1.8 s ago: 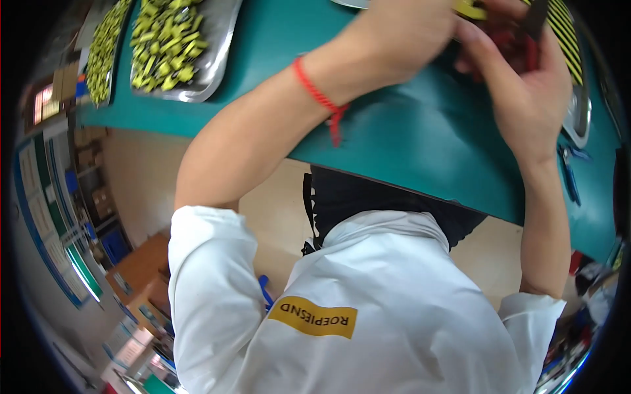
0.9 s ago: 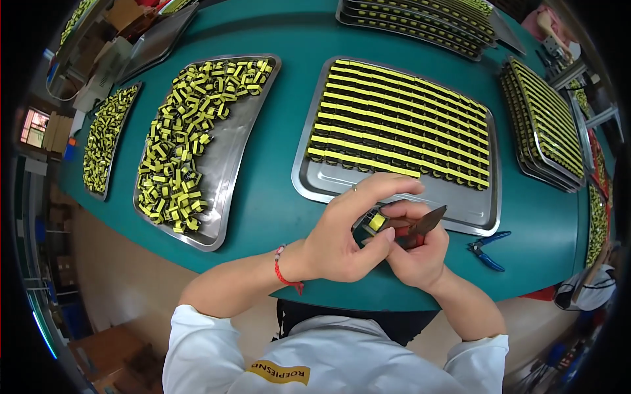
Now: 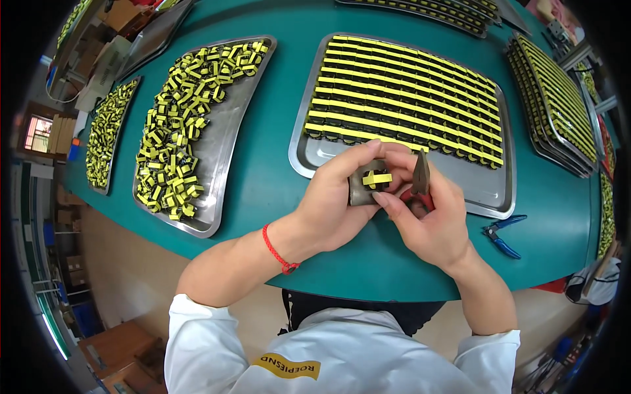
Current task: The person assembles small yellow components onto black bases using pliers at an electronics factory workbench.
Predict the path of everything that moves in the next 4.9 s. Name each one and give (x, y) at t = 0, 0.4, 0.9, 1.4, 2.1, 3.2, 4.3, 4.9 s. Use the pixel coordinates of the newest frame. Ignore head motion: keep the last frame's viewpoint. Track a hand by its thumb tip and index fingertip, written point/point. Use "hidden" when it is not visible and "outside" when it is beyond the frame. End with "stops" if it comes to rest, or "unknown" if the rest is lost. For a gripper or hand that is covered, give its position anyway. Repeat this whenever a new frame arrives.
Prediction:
red-handled pliers: (421, 191) (417, 196) (413, 196) (448, 178) (425, 203) (432, 211) (418, 206) (454, 226)
dark square plate: (365, 185) (365, 188) (365, 191) (350, 165) hidden (381, 207) (371, 204) (343, 182)
yellow and black component: (377, 179) (376, 183) (376, 184) (360, 178) (384, 199) hidden (382, 196) (413, 193)
left hand: (374, 143)/(412, 156) (360, 138)/(405, 153) (360, 139)/(404, 153) (390, 173)/(389, 126) (393, 203)/(411, 134) (412, 236)/(411, 136) (394, 198)/(415, 168) (383, 166)/(393, 148)
right hand: (383, 197)/(387, 160) (384, 198)/(384, 175) (387, 196)/(384, 175) (407, 187)/(409, 164) (379, 219)/(387, 182) (385, 224)/(393, 199) (373, 221)/(386, 193) (394, 211)/(430, 185)

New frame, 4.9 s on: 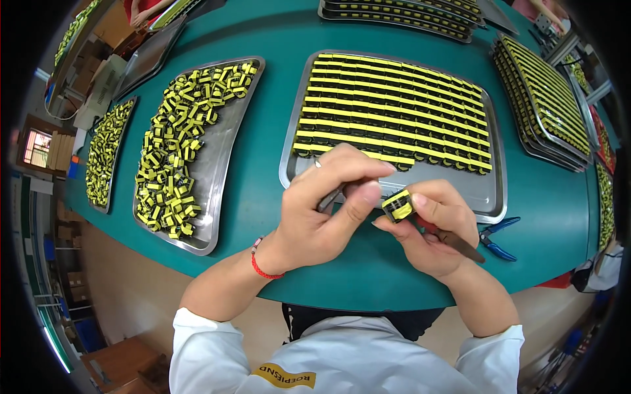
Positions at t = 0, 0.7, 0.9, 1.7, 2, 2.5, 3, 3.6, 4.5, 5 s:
red-handled pliers: (441, 235) (425, 180) (426, 181) (433, 172) (452, 160) (428, 167) (430, 162) (436, 151) (426, 154) (439, 162)
dark square plate: (330, 198) hidden hidden (343, 180) (355, 186) hidden hidden hidden hidden (333, 118)
yellow and black component: (398, 206) (390, 188) (390, 189) (387, 171) (409, 162) (421, 172) hidden hidden hidden hidden
left hand: (367, 181)/(377, 164) (393, 207)/(402, 175) (393, 206)/(399, 176) (380, 191)/(384, 164) (388, 192)/(390, 163) (368, 165)/(357, 163) (369, 169)/(362, 168) (326, 135)/(321, 133) (194, 179)/(192, 170) (364, 118)/(359, 98)
right hand: (382, 223)/(413, 198) (411, 178)/(389, 183) (412, 178)/(388, 185) (398, 191)/(389, 154) (415, 173)/(413, 148) (428, 179)/(436, 171) (427, 172)/(438, 168) (422, 164)/(434, 150) (420, 166)/(422, 144) (427, 182)/(410, 146)

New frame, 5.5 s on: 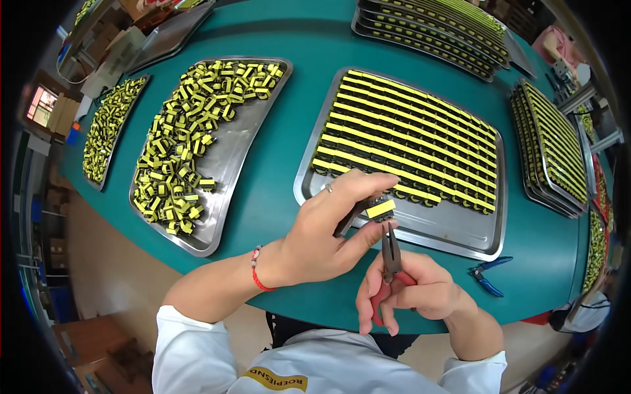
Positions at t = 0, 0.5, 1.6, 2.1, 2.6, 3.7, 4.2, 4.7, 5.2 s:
red-handled pliers: (391, 272) (405, 267) (389, 267) (388, 264) (389, 265) (390, 262) (419, 243) (420, 249) (409, 246)
dark square plate: (349, 219) hidden (347, 243) (350, 236) (344, 234) (347, 224) (348, 222) (357, 232) (354, 225)
yellow and black component: (380, 209) (380, 212) (380, 216) (377, 211) (376, 214) (382, 212) (378, 215) (387, 226) (371, 235)
left hand: (385, 224)/(393, 181) (370, 211)/(406, 184) (367, 222)/(388, 190) (370, 215)/(385, 195) (370, 219)/(384, 198) (375, 221)/(389, 196) (385, 225)/(384, 208) (391, 237)/(394, 216) (328, 186)/(398, 193)
right hand: (397, 306)/(369, 287) (412, 306)/(389, 287) (392, 293)/(369, 281) (393, 290)/(368, 277) (391, 297)/(370, 286) (396, 289)/(370, 280) (378, 257)/(392, 231) (381, 238)/(404, 218) (370, 252)/(382, 219)

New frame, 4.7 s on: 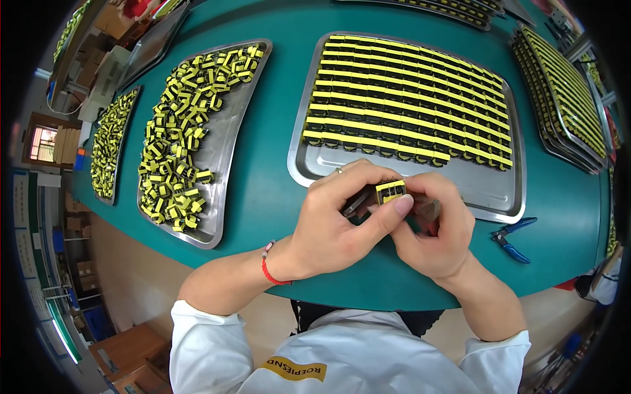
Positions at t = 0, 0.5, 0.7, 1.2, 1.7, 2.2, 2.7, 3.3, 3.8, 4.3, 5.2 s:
red-handled pliers: (430, 215) (418, 212) (422, 220) (422, 217) (414, 213) (413, 207) (449, 206) (430, 224) (430, 220) (424, 218) (472, 163)
dark square plate: (358, 202) (347, 194) (360, 185) (366, 187) (362, 200) (363, 209) (357, 225) (368, 228) (379, 231) (371, 217) (340, 180)
yellow and black component: (390, 191) (376, 203) (377, 206) (376, 205) (373, 203) (377, 198) (369, 224) (363, 221) hidden hidden (461, 169)
left hand: (396, 203)/(397, 180) (309, 154)/(395, 152) (329, 183)/(404, 165) (338, 188)/(408, 172) (346, 164)/(408, 168) (364, 153)/(406, 161) (391, 210)/(393, 140) (385, 207)/(394, 148) (398, 227)/(417, 147) (395, 231)/(396, 147) (342, 143)/(360, 128)
right hand: (387, 206)/(407, 180) (376, 223)/(384, 184) (375, 226)/(384, 192) (371, 223)/(384, 192) (376, 219)/(384, 188) (388, 209)/(385, 183) (411, 213)/(421, 197) (387, 234)/(394, 204) (391, 225)/(390, 194) (381, 231)/(388, 199) (458, 183)/(478, 170)

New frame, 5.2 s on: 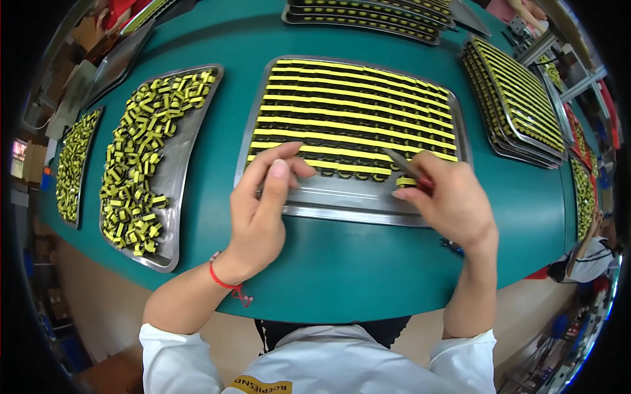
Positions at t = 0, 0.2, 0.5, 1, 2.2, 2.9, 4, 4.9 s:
red-handled pliers: (417, 174) (407, 177) (405, 169) (409, 165) (383, 210) (360, 234) (362, 231) (341, 230)
dark square plate: (282, 200) (276, 194) (269, 185) (239, 159) (286, 186) (281, 191) hidden (292, 201)
yellow and black component: (159, 201) (159, 201) (159, 201) (159, 201) (312, 169) (306, 172) (328, 182) (314, 184)
left hand: (282, 165)/(301, 149) (282, 165)/(301, 150) (289, 167)/(306, 154) (227, 137)/(259, 114) (329, 186)/(325, 143) (322, 191)/(318, 153) (326, 201)/(330, 154) (318, 194)/(322, 169)
right hand: (404, 195)/(423, 181) (400, 194)/(418, 184) (398, 186)/(415, 174) (398, 184)/(418, 166) (370, 256)/(360, 226) (369, 282)/(339, 263) (376, 276)/(351, 256) (361, 275)/(330, 260)

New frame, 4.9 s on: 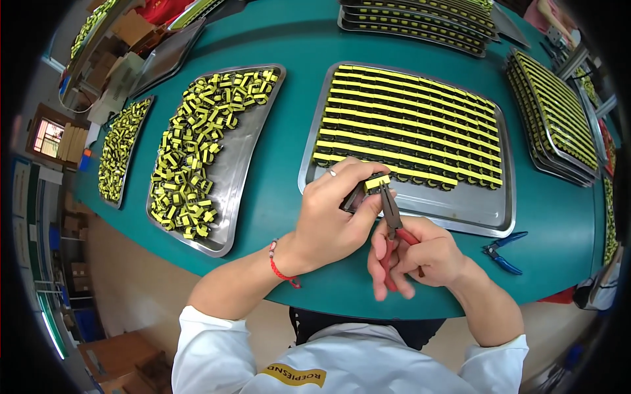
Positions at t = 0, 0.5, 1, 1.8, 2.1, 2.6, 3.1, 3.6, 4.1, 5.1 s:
red-handled pliers: (394, 228) (392, 232) (390, 238) (405, 230) (431, 213) (433, 226) (427, 219) (419, 222) (410, 207) (421, 227)
dark square plate: (353, 198) (350, 200) (347, 198) (364, 196) (370, 195) (372, 218) (356, 200) (374, 201) (361, 221) (375, 234)
yellow and black component: (377, 183) (376, 184) (374, 182) (388, 186) (389, 188) (399, 209) (389, 212) (382, 221) (370, 209) hidden
left hand: (376, 193)/(383, 170) (377, 192)/(383, 169) (383, 192)/(380, 167) (384, 194)/(391, 170) (405, 195)/(396, 182) (406, 225)/(403, 199) (315, 148)/(394, 158) (353, 196)/(409, 185) (371, 177)/(402, 174) (389, 234)/(409, 171)
right hand: (408, 271)/(382, 255) (405, 272)/(375, 258) (405, 276)/(371, 262) (403, 268)/(385, 248) (394, 227)/(400, 210) (389, 221)/(413, 202) (381, 231)/(397, 197) (379, 239)/(389, 208) (378, 225)/(387, 193) (378, 240)/(385, 208)

